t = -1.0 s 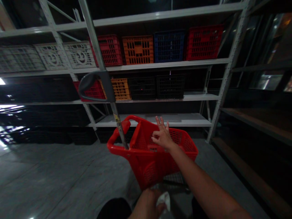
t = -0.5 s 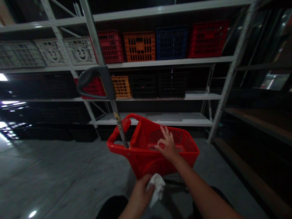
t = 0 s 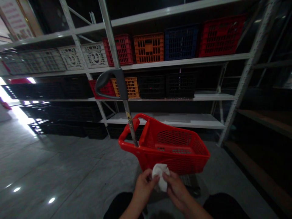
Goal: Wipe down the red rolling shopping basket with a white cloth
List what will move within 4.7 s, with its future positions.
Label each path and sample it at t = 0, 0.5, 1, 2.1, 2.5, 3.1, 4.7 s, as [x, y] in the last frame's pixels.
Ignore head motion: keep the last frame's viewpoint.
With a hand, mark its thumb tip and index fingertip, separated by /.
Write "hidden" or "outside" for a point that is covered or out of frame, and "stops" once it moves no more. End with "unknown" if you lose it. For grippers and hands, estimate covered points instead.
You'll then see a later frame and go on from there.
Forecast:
red rolling shopping basket: [164, 151] [165, 152] [163, 151] [163, 149] [163, 145] [159, 141] [156, 142]
white cloth: [161, 176] [141, 147] [147, 148] [181, 153] [186, 155] [189, 168] [169, 173]
left hand: [158, 176]/[156, 178] [136, 138]/[132, 139] [138, 139]/[133, 143] [135, 135]/[130, 138] [152, 145]/[149, 141] [167, 149]/[164, 150] [157, 155]/[149, 146]
right hand: [163, 175]/[158, 172] [148, 149]/[141, 140] [152, 154]/[146, 145] [185, 162]/[178, 151] [188, 162]/[182, 152] [196, 175]/[188, 165] [172, 182]/[166, 171]

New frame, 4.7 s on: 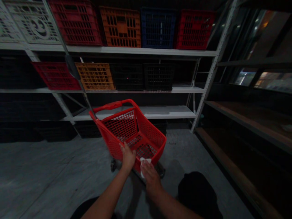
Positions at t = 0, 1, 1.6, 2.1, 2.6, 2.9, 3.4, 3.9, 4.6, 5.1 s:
red rolling shopping basket: [132, 137] [132, 148] [134, 152] [130, 149] [130, 148] [127, 148] [124, 149] [118, 147] [113, 149] [113, 148]
white cloth: [145, 165] [160, 155] [150, 156] [145, 140] [133, 161] [136, 150] [139, 138] [124, 146] [156, 114] [155, 116]
left hand: [134, 150]/[125, 142] [118, 158]/[116, 145] [117, 159]/[118, 154] [127, 167]/[124, 172] [128, 172]/[125, 174] [125, 173]/[123, 175] [112, 177]/[112, 181] [124, 154]/[122, 157] [105, 163]/[102, 168] [127, 144]/[125, 145]
right hand: [147, 173]/[142, 164] [166, 164]/[159, 157] [154, 166]/[148, 159] [149, 144]/[145, 140] [143, 167]/[137, 162] [142, 161]/[137, 154] [146, 142]/[141, 138] [128, 155]/[124, 149] [153, 120]/[155, 118] [156, 117]/[157, 116]

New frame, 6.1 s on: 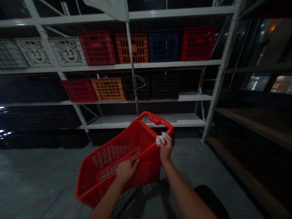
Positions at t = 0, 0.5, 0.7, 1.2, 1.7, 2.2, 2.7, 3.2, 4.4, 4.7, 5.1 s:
red rolling shopping basket: [126, 158] [126, 159] [127, 159] [127, 156] [125, 152] [124, 155] [124, 156] [121, 155] [121, 153] stops
white cloth: [162, 139] [166, 141] [172, 135] [170, 134] [164, 139] [157, 145] [154, 126] [150, 136] [149, 127] [142, 145] [139, 146]
left hand: [138, 160]/[135, 161] [138, 160]/[135, 163] [139, 160]/[135, 163] [134, 157]/[132, 156] [155, 153]/[146, 149] [153, 155]/[144, 150] [150, 158]/[142, 151] [145, 164]/[138, 150] [147, 158]/[141, 160] [144, 158]/[139, 160] [142, 156]/[138, 158]
right hand: [163, 139]/[163, 141] [167, 139]/[167, 142] [174, 130]/[174, 132] [168, 130]/[167, 131] unknown

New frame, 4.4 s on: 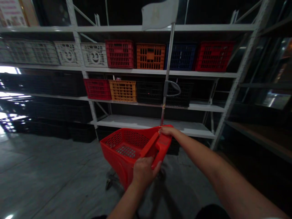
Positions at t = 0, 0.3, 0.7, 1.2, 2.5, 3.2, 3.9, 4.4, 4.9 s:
white cloth: [160, 131] [153, 148] [151, 149] [151, 150] hidden [171, 135] [169, 140] [171, 127] [156, 146]
left hand: [159, 162]/[153, 163] [156, 161]/[150, 162] [154, 159]/[149, 160] [154, 160]/[149, 159] [151, 159]/[147, 159] [148, 160]/[144, 160] [151, 161]/[147, 160] [134, 166]/[132, 166] [132, 156]/[123, 155]
right hand: [158, 131]/[159, 135] [151, 142]/[152, 146] [150, 147]/[150, 148] [153, 148]/[152, 149] unknown

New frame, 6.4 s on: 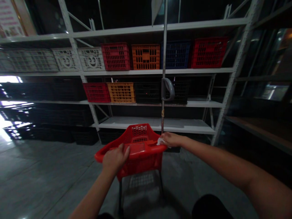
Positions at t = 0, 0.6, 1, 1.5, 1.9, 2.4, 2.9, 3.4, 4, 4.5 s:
red rolling shopping basket: [137, 151] [136, 151] [137, 150] [138, 149] [137, 147] [136, 148] [137, 148] [145, 143] [149, 144] [147, 149]
white cloth: [161, 142] [156, 142] [147, 144] [171, 129] [155, 112] [148, 120] [149, 135] [157, 144] [162, 144] [162, 136]
left hand: [128, 147]/[122, 148] [128, 147]/[122, 147] [127, 146]/[122, 146] [123, 144]/[121, 142] [150, 146]/[149, 144] [149, 150]/[146, 153] [146, 151]/[144, 154] [149, 147]/[147, 151] [148, 148]/[146, 152] [138, 155]/[137, 160]
right hand: [160, 142]/[162, 144] [161, 143]/[161, 144] [148, 145]/[147, 146] [175, 128]/[170, 126] [162, 105]/[152, 108] [149, 111]/[150, 113] [149, 130]/[148, 130] [155, 153]/[156, 144] [154, 155]/[159, 147] [165, 142]/[163, 139]

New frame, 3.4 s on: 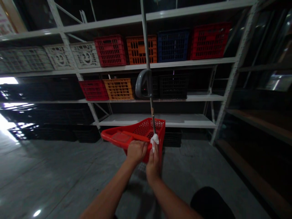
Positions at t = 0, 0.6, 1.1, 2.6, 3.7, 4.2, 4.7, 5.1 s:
red rolling shopping basket: [142, 140] [147, 141] [145, 146] [139, 156] [138, 163] [141, 164] [140, 162] [141, 160]
white cloth: [155, 141] [161, 140] [161, 132] [163, 145] [120, 141] [123, 137] [125, 133] [123, 151]
left hand: [146, 144]/[145, 147] [145, 144]/[144, 148] [136, 152]/[135, 157] [111, 164]/[105, 170] [106, 169]/[102, 176] [108, 164]/[104, 173] [107, 164]/[105, 173] [109, 160]/[107, 167]
right hand: [153, 150]/[154, 141] [152, 151]/[158, 143] [163, 138]/[162, 135] [167, 145]/[162, 142] [119, 142]/[119, 143] unknown

